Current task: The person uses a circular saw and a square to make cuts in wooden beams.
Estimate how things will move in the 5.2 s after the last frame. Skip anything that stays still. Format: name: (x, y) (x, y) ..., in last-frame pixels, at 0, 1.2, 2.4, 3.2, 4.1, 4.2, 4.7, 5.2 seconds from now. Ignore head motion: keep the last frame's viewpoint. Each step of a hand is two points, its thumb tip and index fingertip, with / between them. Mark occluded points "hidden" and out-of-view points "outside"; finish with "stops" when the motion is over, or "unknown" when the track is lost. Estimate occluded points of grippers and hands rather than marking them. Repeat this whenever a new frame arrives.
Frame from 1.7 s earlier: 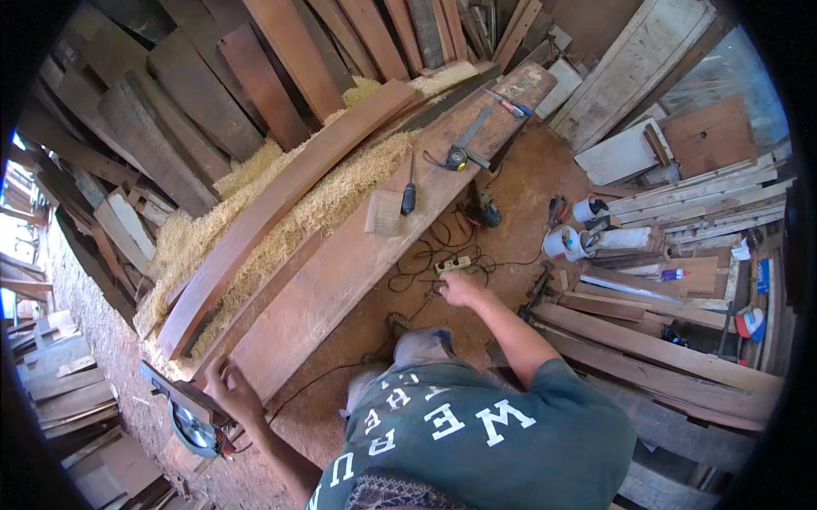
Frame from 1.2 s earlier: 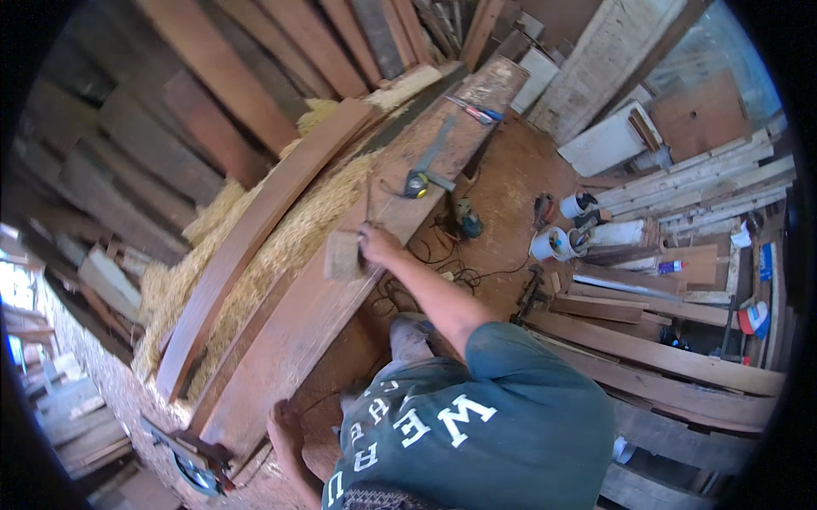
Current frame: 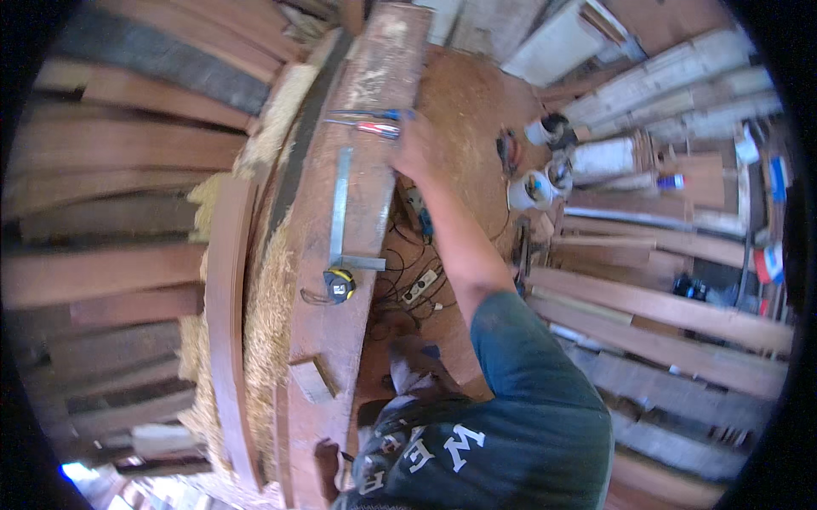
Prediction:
black-handled screwdriver: (383, 113) (510, 318) hidden (510, 244) (332, 382) (333, 380) (318, 468) (307, 468)
bunch of red and blue hand tools: (375, 127) (508, 297) hidden hidden hidden hidden hidden hidden
left hand: (340, 450)/(338, 447) (397, 269)/(392, 248) (371, 185)/(354, 156) (410, 195)/(386, 166) (446, 449)/(453, 444) (451, 448)/(461, 440) (402, 460)/(406, 455) outside
right hand: (392, 150)/(402, 116) (504, 300)/(504, 305) (498, 259)/(501, 257) (505, 262)/(507, 248) (344, 332)/(339, 315) (343, 333)/(338, 315) (318, 419)/(309, 403) (320, 413)/(310, 399)

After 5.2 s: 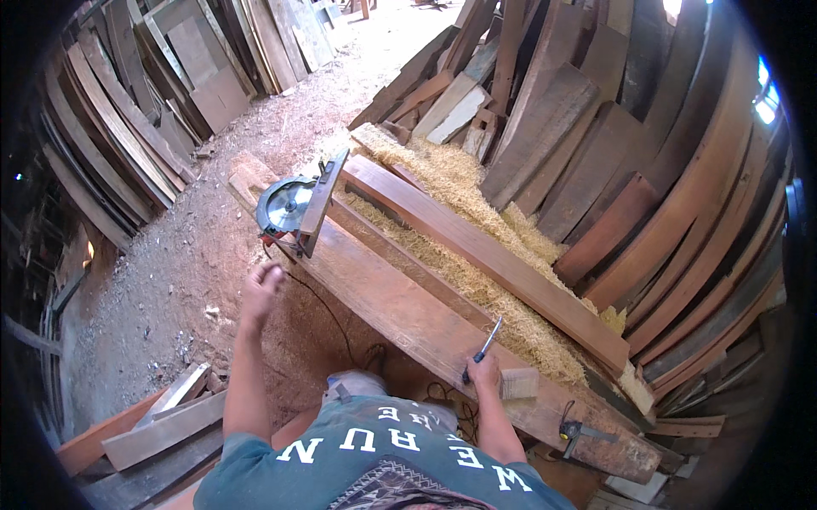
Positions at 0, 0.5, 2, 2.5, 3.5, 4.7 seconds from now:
circular saw with wooden fence: (297, 208) (300, 214) (395, 300) (392, 303) (387, 308) (357, 301)
black-handled screwdriver: (481, 353) (462, 342) stops
left hand: (280, 272)/(282, 266) (265, 195)/(262, 206) (355, 275)/(356, 287) (355, 287)/(357, 295) (350, 252)/(359, 262) (338, 255)/(344, 260)
right hand: (471, 358)/(486, 356) (402, 303)/(406, 305) (422, 323)/(412, 326) (424, 309)/(418, 323) (397, 317)/(402, 325) (586, 425)/(588, 430)

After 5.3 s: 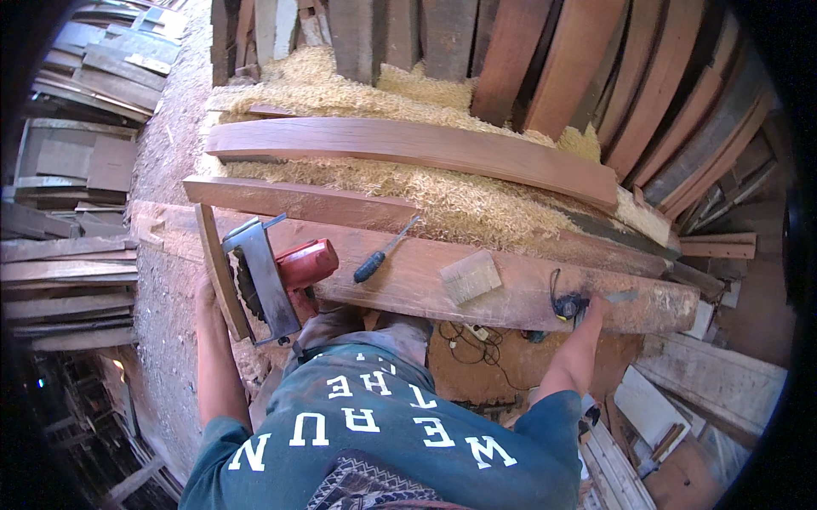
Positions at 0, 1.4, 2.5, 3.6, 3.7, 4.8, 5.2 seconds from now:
circular saw with wooden fence: (262, 278) (275, 271) (274, 272) (277, 269) stops
metal try square: (617, 297) (238, 199) (252, 231) (256, 258) (256, 258) (264, 250) (261, 253)
left hand: (219, 247)/(225, 248) (229, 235)/(237, 234) (226, 234)/(237, 233) (229, 227)/(238, 226) (229, 227)/(238, 226) (230, 221)/(241, 223) (233, 222)/(244, 222)
right hand: (594, 296)/(594, 301) (288, 219)/(298, 222) (295, 234)/(289, 214) (300, 260)/(282, 246) (300, 260)/(282, 246) (307, 252)/(293, 235) (305, 252)/(290, 236)

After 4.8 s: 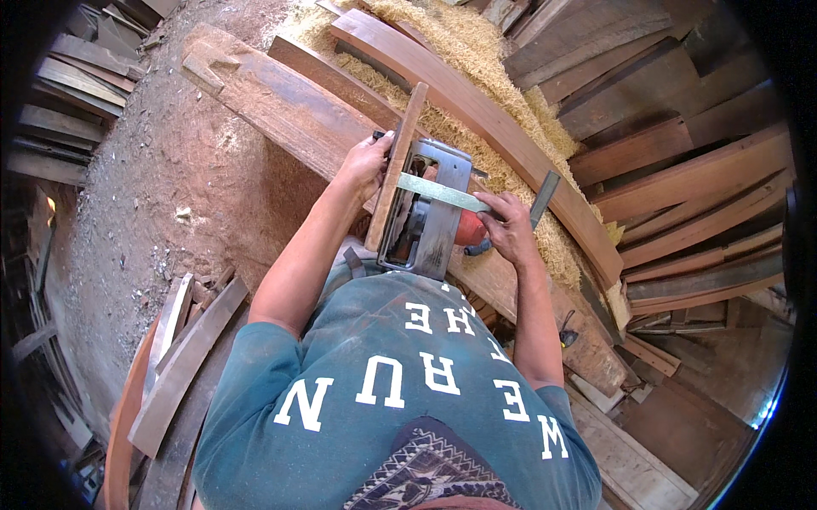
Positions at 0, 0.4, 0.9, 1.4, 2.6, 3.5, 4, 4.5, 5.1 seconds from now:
circular saw with wooden fence: (425, 212) (423, 209) (411, 210) (411, 203) (424, 210) stops

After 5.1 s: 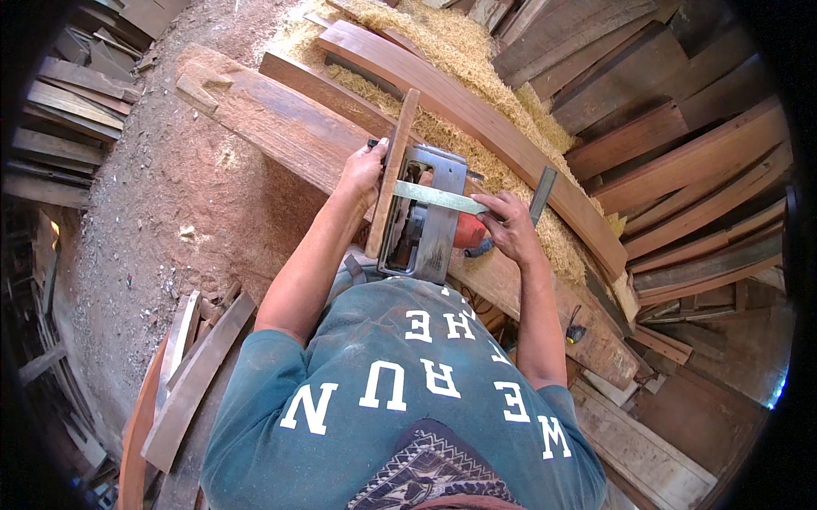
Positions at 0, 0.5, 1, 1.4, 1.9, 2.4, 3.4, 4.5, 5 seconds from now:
circular saw with wooden fence: (424, 215) (424, 215) (423, 215) (424, 216) (423, 216) (423, 215) (420, 214) (407, 216) (408, 212)
metal try square: (466, 203) (466, 203) (465, 203) (465, 204) (464, 202) (465, 202) (462, 202) (512, 256) (525, 238)
left hand: (385, 138)/(394, 146) (385, 138)/(395, 148) (383, 138)/(395, 149) (382, 137)/(394, 148) (381, 138)/(393, 148) (382, 139)/(393, 147) (379, 141)/(390, 148) (363, 148)/(381, 158) (361, 148)/(376, 158)
right hand: (482, 219)/(477, 199) (481, 219)/(477, 199) (481, 219)/(476, 198) (482, 219)/(476, 198) (481, 218)/(474, 197) (481, 218)/(475, 198) (481, 218)/(474, 197) (499, 218)/(512, 205) (450, 176)/(443, 158)

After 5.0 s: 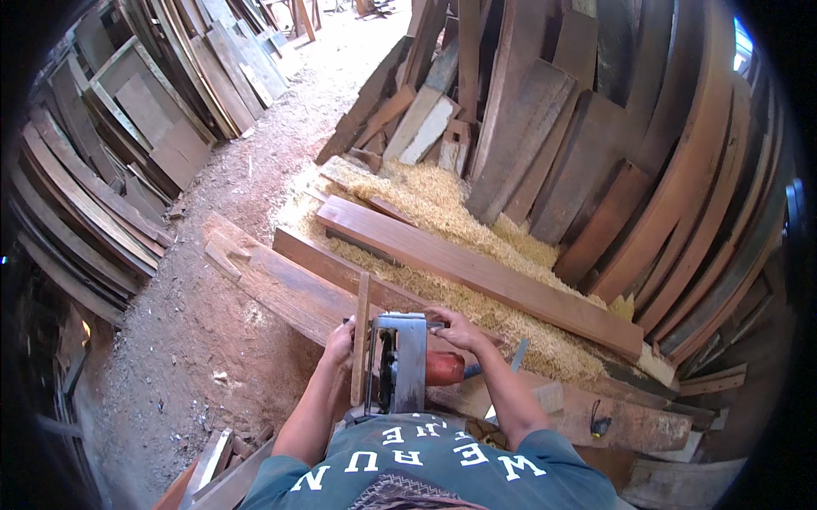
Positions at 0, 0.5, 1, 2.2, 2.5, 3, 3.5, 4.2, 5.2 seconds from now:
circular saw with wooden fence: (400, 363) (400, 364) (402, 363) (404, 365) (402, 367) (401, 369) (402, 372) (398, 377) (400, 385)
left hand: (354, 316)/(368, 322) (355, 315)/(369, 322) (359, 315)/(371, 320) (359, 316)/(371, 321) (359, 317)/(371, 321) (359, 315)/(372, 321) (362, 318)/(371, 323) (365, 321)/(373, 325) (368, 333)/(375, 336)
right hand: (430, 328)/(423, 313) (427, 322)/(411, 318) (428, 322)/(410, 325) (434, 328)/(415, 322) (433, 334)/(414, 323) (434, 325)/(413, 330) (434, 324)/(420, 342) (437, 341)/(425, 355) (434, 357)/(430, 371)

